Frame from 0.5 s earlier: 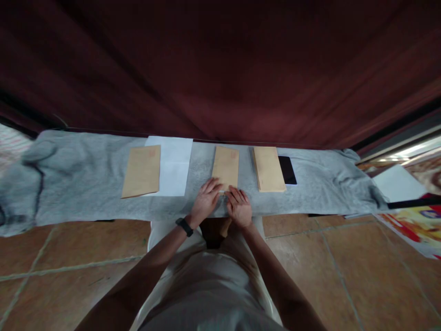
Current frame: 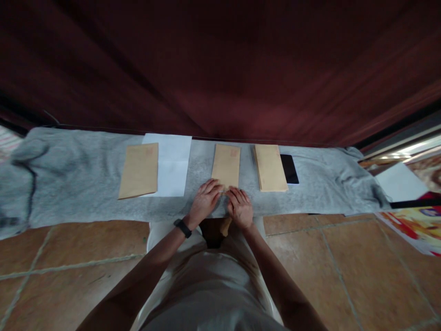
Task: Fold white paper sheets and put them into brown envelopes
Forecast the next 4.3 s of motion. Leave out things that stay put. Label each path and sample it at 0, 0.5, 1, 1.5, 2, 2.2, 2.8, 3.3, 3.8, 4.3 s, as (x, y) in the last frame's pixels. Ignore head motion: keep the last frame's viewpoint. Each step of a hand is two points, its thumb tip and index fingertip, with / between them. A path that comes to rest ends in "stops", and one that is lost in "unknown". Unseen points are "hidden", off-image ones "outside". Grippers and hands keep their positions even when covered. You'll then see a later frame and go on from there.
left hand: (220, 195)/(224, 188) (219, 194)/(223, 190) (217, 191)/(220, 191) (216, 190)/(220, 188) (222, 201)/(227, 192) (225, 203)/(227, 193) (220, 203)/(225, 191) stops
right hand: (230, 202)/(226, 193) (231, 198)/(226, 192) (232, 192)/(229, 191) (233, 191)/(231, 190) (234, 191)/(232, 190) (233, 192)/(231, 189) (223, 201)/(223, 190) (226, 202)/(226, 191) (226, 201)/(225, 190) (231, 202)/(231, 190)

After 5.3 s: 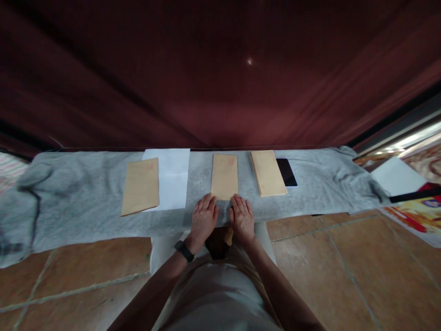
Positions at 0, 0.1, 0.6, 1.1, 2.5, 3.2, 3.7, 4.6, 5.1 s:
left hand: (216, 207)/(217, 199) (214, 205)/(217, 196) (217, 196)/(217, 191) (233, 198)/(228, 191) (215, 200)/(215, 190) (211, 200)/(212, 190) (236, 202)/(240, 192) (233, 184)/(236, 174) (232, 175)/(232, 164)
right hand: (232, 209)/(232, 198) (232, 209)/(231, 198) (232, 209)/(231, 197) (239, 196)/(234, 192) (232, 208)/(227, 203) (225, 211)/(221, 199) (224, 213)/(221, 206) (225, 212)/(221, 199) (226, 211)/(221, 199)

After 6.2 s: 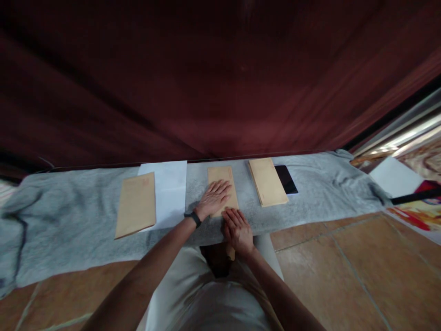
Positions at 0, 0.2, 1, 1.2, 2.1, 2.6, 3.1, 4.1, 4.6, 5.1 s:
brown envelope: (223, 190) (223, 190) (222, 190) (223, 190) (210, 189) (215, 194) stops
left hand: (228, 197)/(232, 188) (228, 203)/(233, 193) (224, 225)/(229, 212) (225, 222)/(228, 210) (212, 208)/(209, 211) (220, 220)/(221, 225) (220, 186)/(221, 176) (222, 208)/(229, 198) (216, 225)/(223, 214) (216, 232)/(219, 217)
right hand: (227, 226)/(222, 214) (229, 227)/(223, 215) (236, 216)/(236, 204) (237, 209)/(236, 201) (234, 210)/(230, 202) (224, 226)/(218, 214) stops

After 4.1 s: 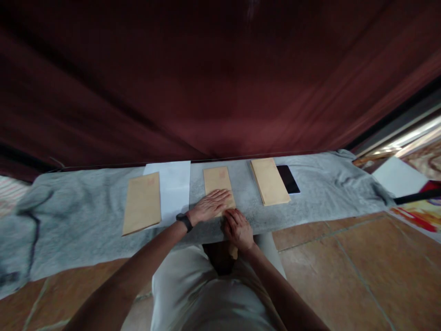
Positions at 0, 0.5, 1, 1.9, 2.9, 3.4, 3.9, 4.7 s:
brown envelope: (218, 190) (219, 191) (219, 191) (218, 193) (219, 191) (218, 192) (227, 186) (229, 195)
left hand: (225, 207)/(232, 197) (220, 223)/(226, 213) (219, 230)/(222, 216) (217, 229)/(216, 216) (212, 214)/(211, 213) (220, 215)/(217, 216) (230, 213)/(229, 210) (225, 219)/(219, 212)
right hand: (228, 225)/(223, 214) (228, 225)/(224, 213) (225, 225)/(222, 214) (232, 225)/(230, 212) (226, 226)/(226, 213) (226, 221)/(223, 209) (242, 206)/(241, 208) (252, 215)/(250, 210)

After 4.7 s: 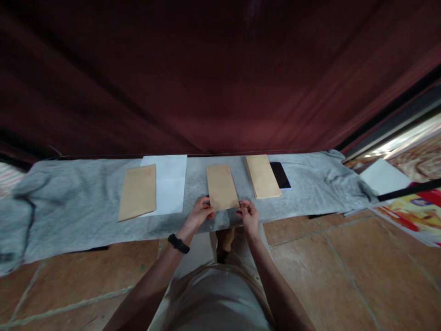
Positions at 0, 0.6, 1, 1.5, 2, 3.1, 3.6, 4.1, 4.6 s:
left hand: (217, 209)/(212, 203) (212, 206)/(215, 202) (235, 196)/(235, 185) (233, 185)/(232, 173) (228, 199)/(232, 189) (229, 228)/(222, 211) (222, 213)/(225, 208) (224, 210)/(228, 204) (220, 202)/(223, 200)
right hand: (243, 206)/(242, 202) (226, 218)/(223, 206) (227, 218)/(223, 207) (228, 217)/(223, 205) (227, 218)/(223, 206) (233, 217)/(232, 205) (238, 204)/(238, 198) stops

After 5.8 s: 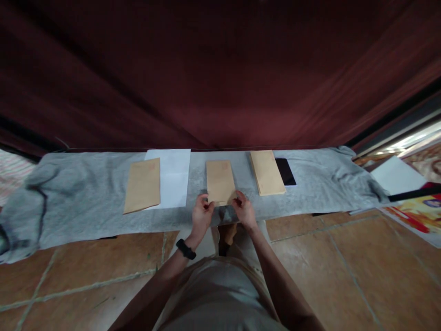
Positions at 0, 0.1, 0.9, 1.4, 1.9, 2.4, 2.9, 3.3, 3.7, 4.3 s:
left hand: (214, 202)/(209, 198) (214, 204)/(211, 199) (223, 186)/(225, 175) (228, 187)/(233, 179) (227, 198)/(234, 192) (225, 205)/(233, 198) (222, 213)/(228, 203) (220, 218)/(225, 205) stops
right hand: (234, 200)/(233, 193) (236, 201)/(235, 192) (223, 218)/(219, 206) (223, 219)/(220, 207) (224, 219)/(221, 207) (224, 219)/(221, 208) (225, 219)/(220, 208) (225, 219)/(220, 207) (234, 215)/(231, 203) (227, 216)/(225, 204)

